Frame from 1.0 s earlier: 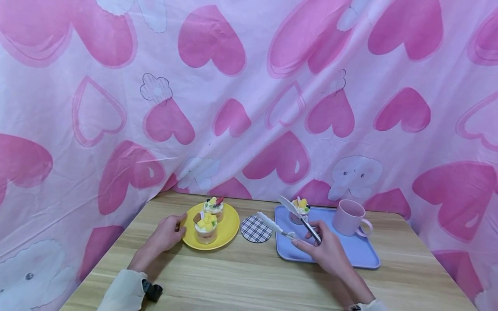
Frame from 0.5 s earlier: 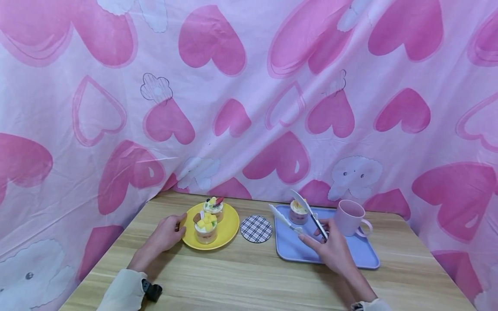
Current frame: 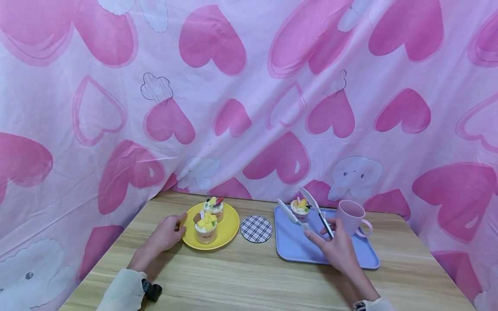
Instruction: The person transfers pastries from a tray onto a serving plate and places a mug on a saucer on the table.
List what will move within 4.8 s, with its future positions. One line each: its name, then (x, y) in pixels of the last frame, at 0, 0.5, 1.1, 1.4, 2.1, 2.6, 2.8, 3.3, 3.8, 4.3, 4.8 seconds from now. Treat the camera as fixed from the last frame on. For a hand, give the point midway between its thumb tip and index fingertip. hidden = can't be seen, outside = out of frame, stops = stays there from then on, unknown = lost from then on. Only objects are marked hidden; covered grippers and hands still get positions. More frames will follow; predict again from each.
metal tongs with white tips: (310, 218) (315, 220) (313, 224) (312, 226) (313, 228) (313, 228) (313, 228) (308, 228) (302, 228) (294, 228) (284, 228)
cupcake with cream and yellow fruit: (300, 211) (300, 211) (300, 211) (300, 211) (300, 211) (300, 211) (300, 210) (296, 210) (291, 210) (282, 209) (270, 210)
right hand: (318, 228) (323, 230) (321, 234) (320, 236) (321, 238) (321, 238) (321, 238) (317, 237) (312, 237) (303, 236) (291, 237)

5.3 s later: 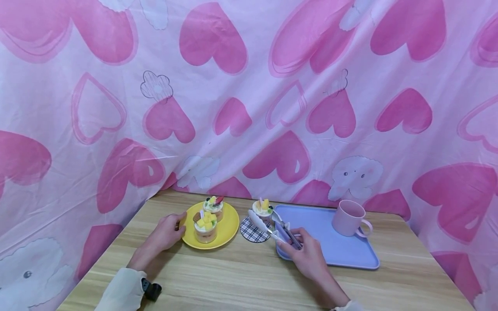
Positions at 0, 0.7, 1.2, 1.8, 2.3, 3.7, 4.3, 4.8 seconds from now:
metal tongs with white tips: (275, 230) (267, 232) (258, 234) (251, 233) (248, 232) stops
cupcake with cream and yellow fruit: (262, 212) (253, 213) (243, 215) (235, 215) (232, 215) (225, 217) stops
right hand: (283, 240) (274, 243) (267, 242) (258, 242) (254, 241) (258, 247) stops

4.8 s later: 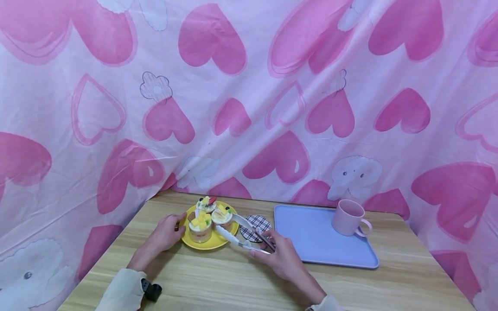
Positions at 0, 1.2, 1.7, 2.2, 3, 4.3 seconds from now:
metal tongs with white tips: (246, 235) (254, 226) (259, 225) (271, 229) (298, 236) (346, 258)
right hand: (255, 247) (264, 235) (267, 236) (280, 242) (307, 250) (357, 271)

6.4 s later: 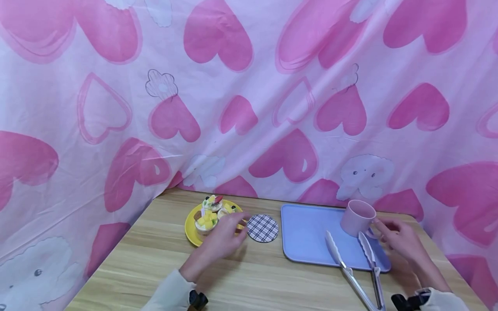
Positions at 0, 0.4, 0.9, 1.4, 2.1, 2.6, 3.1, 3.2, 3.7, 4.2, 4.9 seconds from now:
pink mug: (358, 218) (358, 218) (358, 218) (358, 218) (359, 217) (359, 213) (355, 209) (353, 208) (342, 207) (325, 210) (300, 211)
left hand: (251, 225) (256, 235) (254, 251) (258, 249) stops
right hand: (380, 221) (375, 229) (378, 223) (376, 226) (378, 222) (381, 218) (377, 213) (374, 215) (364, 216) (347, 216) (319, 215)

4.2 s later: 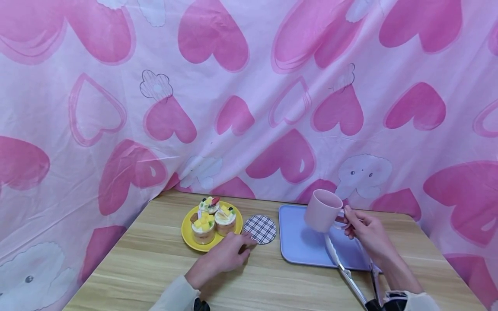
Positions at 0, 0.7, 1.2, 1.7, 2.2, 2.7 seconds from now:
pink mug: (323, 211) (297, 213) (282, 213) (272, 215) (265, 217) (262, 218)
right hand: (345, 217) (317, 216) (299, 213) (290, 216) (281, 219) (277, 220)

